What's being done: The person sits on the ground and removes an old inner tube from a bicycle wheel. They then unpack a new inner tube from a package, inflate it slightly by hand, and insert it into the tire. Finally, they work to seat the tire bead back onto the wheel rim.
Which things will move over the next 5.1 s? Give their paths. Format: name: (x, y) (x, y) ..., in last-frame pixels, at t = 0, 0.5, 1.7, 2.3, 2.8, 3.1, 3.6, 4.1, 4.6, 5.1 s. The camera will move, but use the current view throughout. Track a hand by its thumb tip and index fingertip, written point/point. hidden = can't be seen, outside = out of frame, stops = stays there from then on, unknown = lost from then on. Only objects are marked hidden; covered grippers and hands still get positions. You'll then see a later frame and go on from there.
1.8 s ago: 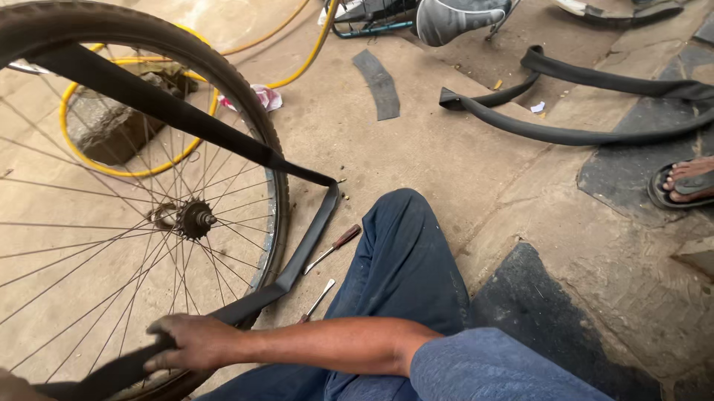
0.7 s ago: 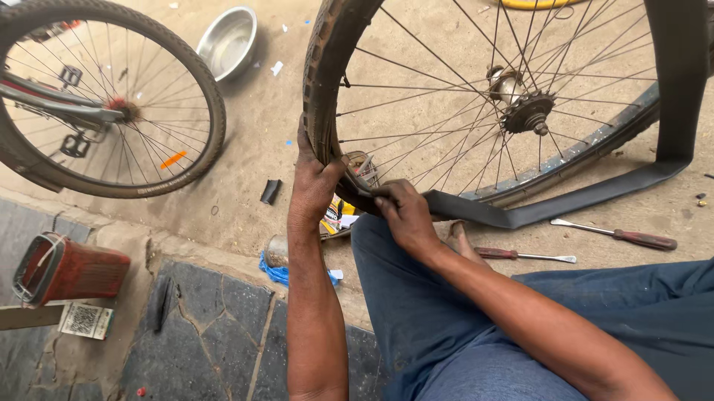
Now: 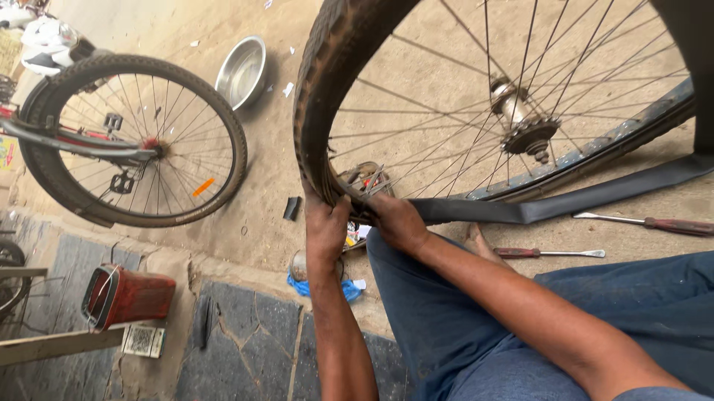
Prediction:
spoked bicycle wheel with black tire: (517, 114) (515, 115) (581, 28) (546, 46) (538, 75) (517, 74) (502, 85) stops
flat black inner tube: (636, 184) (650, 186) outside (659, 107) (684, 140) (678, 153) (668, 163) (671, 150) (684, 141) (670, 145)
left hand: (342, 199)/(320, 164) (344, 184)/(312, 160) (422, 134)/(352, 127) (390, 135)/(349, 121) (359, 153)/(329, 146) (360, 156)/(336, 154) (353, 179)/(330, 170) (361, 175)/(340, 172) stops
right hand: (371, 216)/(365, 205) (372, 223)/(363, 208) (464, 205)/(461, 194) (473, 186)/(473, 163) (414, 192)/(415, 183) (414, 200)/(415, 180) (399, 202)/(385, 198) (380, 204)/(370, 194) (434, 194)/(440, 173) (445, 198)/(437, 191)

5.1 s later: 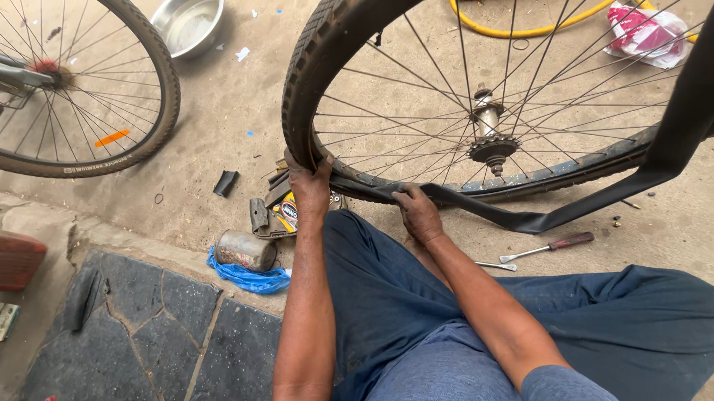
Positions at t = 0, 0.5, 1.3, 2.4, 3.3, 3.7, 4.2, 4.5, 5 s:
spoked bicycle wheel with black tire: (489, 115) (491, 122) (496, 124) (519, 117) (536, 117) (528, 104) (509, 102) (507, 106) (504, 106)
flat black inner tube: (591, 204) (591, 208) (566, 218) (570, 188) (563, 205) (573, 197) (576, 198) (577, 190) (576, 188)
left hand: (328, 157)/(308, 144) (319, 171)/(308, 139) (329, 167)/(308, 146) (430, 38)/outside (403, 74)/(352, 27) (372, 146)/(315, 141) (350, 167)/(327, 141) (344, 178)/(330, 154) (347, 175)/(325, 159)
right hand: (400, 201)/(394, 193) (397, 202)/(394, 194) (374, 212)/(359, 189) (431, 228)/(428, 219) (411, 233)/(429, 204) (409, 208)/(427, 184) (405, 187)/(403, 180) (395, 200)/(389, 195) (386, 211)/(374, 190)

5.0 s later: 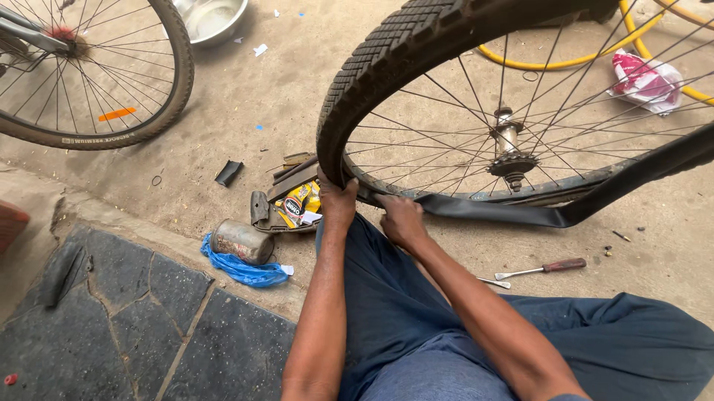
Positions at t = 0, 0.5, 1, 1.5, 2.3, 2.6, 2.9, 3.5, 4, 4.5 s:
spoked bicycle wheel with black tire: (508, 131) (507, 136) (507, 133) (509, 136) (498, 115) (576, 102) (613, 102) (548, 118) (623, 117) (578, 133)
flat black inner tube: (569, 214) (563, 220) (563, 213) (566, 219) (566, 205) (535, 229) (535, 221) (524, 208) (543, 207) (542, 216)
left hand: (353, 181)/(333, 164) (358, 177)/(335, 164) (357, 178)/(337, 163) (362, 178)/(342, 161) (374, 178)/(341, 168) (442, 124)/(406, 84) (514, 91)/(491, 22) (407, 186)/(363, 173) (454, 137)/(434, 76) (400, 157)/(368, 138)
right hand: (387, 221)/(376, 200) (437, 210)/(447, 197) (441, 211)/(445, 206) (439, 218)/(438, 217) (442, 239)/(445, 211) (420, 224)/(416, 206) (468, 222)/(478, 203) (452, 233)/(468, 228) (468, 216)/(474, 206) (426, 208)/(425, 204)

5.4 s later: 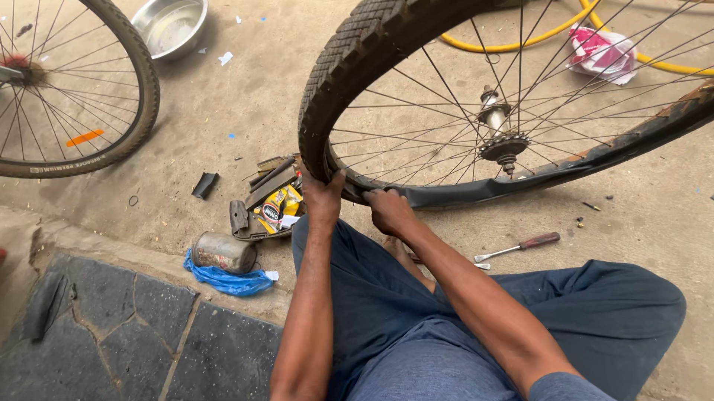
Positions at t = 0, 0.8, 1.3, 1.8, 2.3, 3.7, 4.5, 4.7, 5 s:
spoked bicycle wheel with black tire: (496, 114) (498, 115) (494, 115) (492, 118) (488, 108) (578, 106) (549, 98) (550, 99) (558, 100)
flat black inner tube: (491, 189) (494, 187) (496, 185) (497, 190) (519, 188) (543, 204) (540, 187) (529, 191) (533, 191)
left hand: (342, 172)/(324, 157) (340, 166)/(324, 154) (340, 172)/(325, 155) (344, 172)/(323, 152) (342, 174)/(319, 151) (467, 100)/(429, 17) (440, 99)/(402, 25) (454, 92)/(416, 11) (451, 88)/(423, 19)
right hand: (375, 205)/(358, 194) (400, 205)/(406, 189) (417, 202)/(415, 196) (399, 215)/(399, 203) (469, 205)/(474, 190) (421, 229)/(427, 216) (468, 206)/(475, 208) (465, 219)/(461, 213) (440, 225)/(433, 218)

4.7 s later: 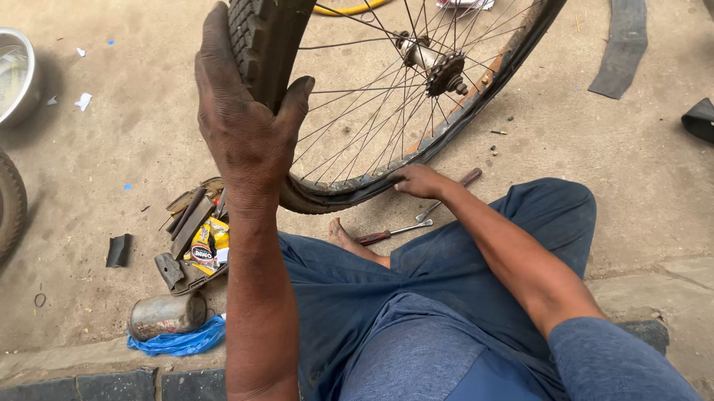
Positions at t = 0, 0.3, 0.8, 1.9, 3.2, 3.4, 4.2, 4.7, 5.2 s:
spoked bicycle wheel with black tire: (422, 56) (427, 55) (439, 59) (458, 55) (458, 36) (471, 36) (454, 1) (405, 39) (411, 40)
flat black inner tube: (441, 143) (443, 143) (469, 135) (493, 143) (501, 117) (481, 137) (482, 105) (433, 140) (416, 158)
left hand: (313, 82)/(221, 12) (308, 79)/(234, 18) (308, 95)/(248, 34) (318, 160)/(240, 143) (320, 55)/(298, 40) (332, 52)/(305, 38) (292, 101)/(229, 82) (292, 50)/(268, 13) (276, 20)/(244, 14)
right hand: (393, 188)/(389, 183) (372, 203)/(364, 198) (312, 192)/(292, 176) (320, 119)/(313, 105) (349, 104)/(354, 73) (313, 140)/(310, 102) (292, 83)/(285, 68) outside outside

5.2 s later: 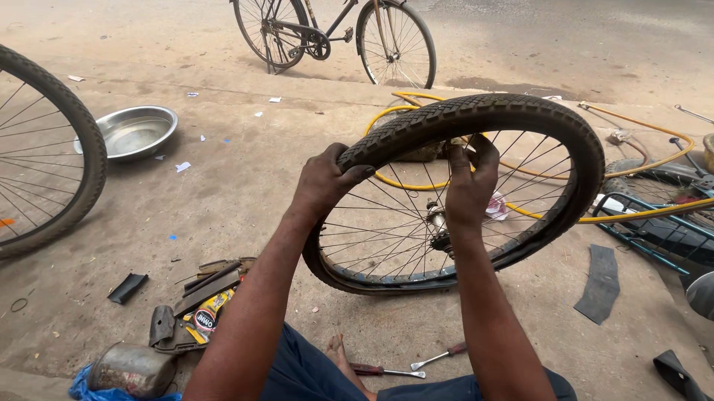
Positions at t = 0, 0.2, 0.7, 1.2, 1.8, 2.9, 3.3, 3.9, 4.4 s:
spoked bicycle wheel with black tire: (446, 206) (445, 204) (446, 205) (448, 209) (445, 225) (443, 222) (444, 213) (453, 221) (461, 221)
flat black inner tube: (430, 283) (461, 271) (458, 271) (463, 272) (425, 312) (461, 294) (453, 287) (462, 285) (460, 281)
left hand: (371, 167)/(349, 158) (375, 162)/(352, 155) (380, 165)/(363, 157) (317, 239)/(295, 215) (385, 195)/(372, 167) (402, 176)/(372, 160) (407, 179)/(376, 158) (355, 252)/(337, 228) (373, 252)/(349, 230)
right hand: (456, 146)/(462, 136) (361, 229)/(369, 209) (310, 229)/(321, 217) (317, 241)/(317, 225) (448, 142)/(440, 133) (347, 230)/(347, 212) (337, 287)/(341, 265) (327, 294)/(325, 278) (335, 292)/(335, 273)

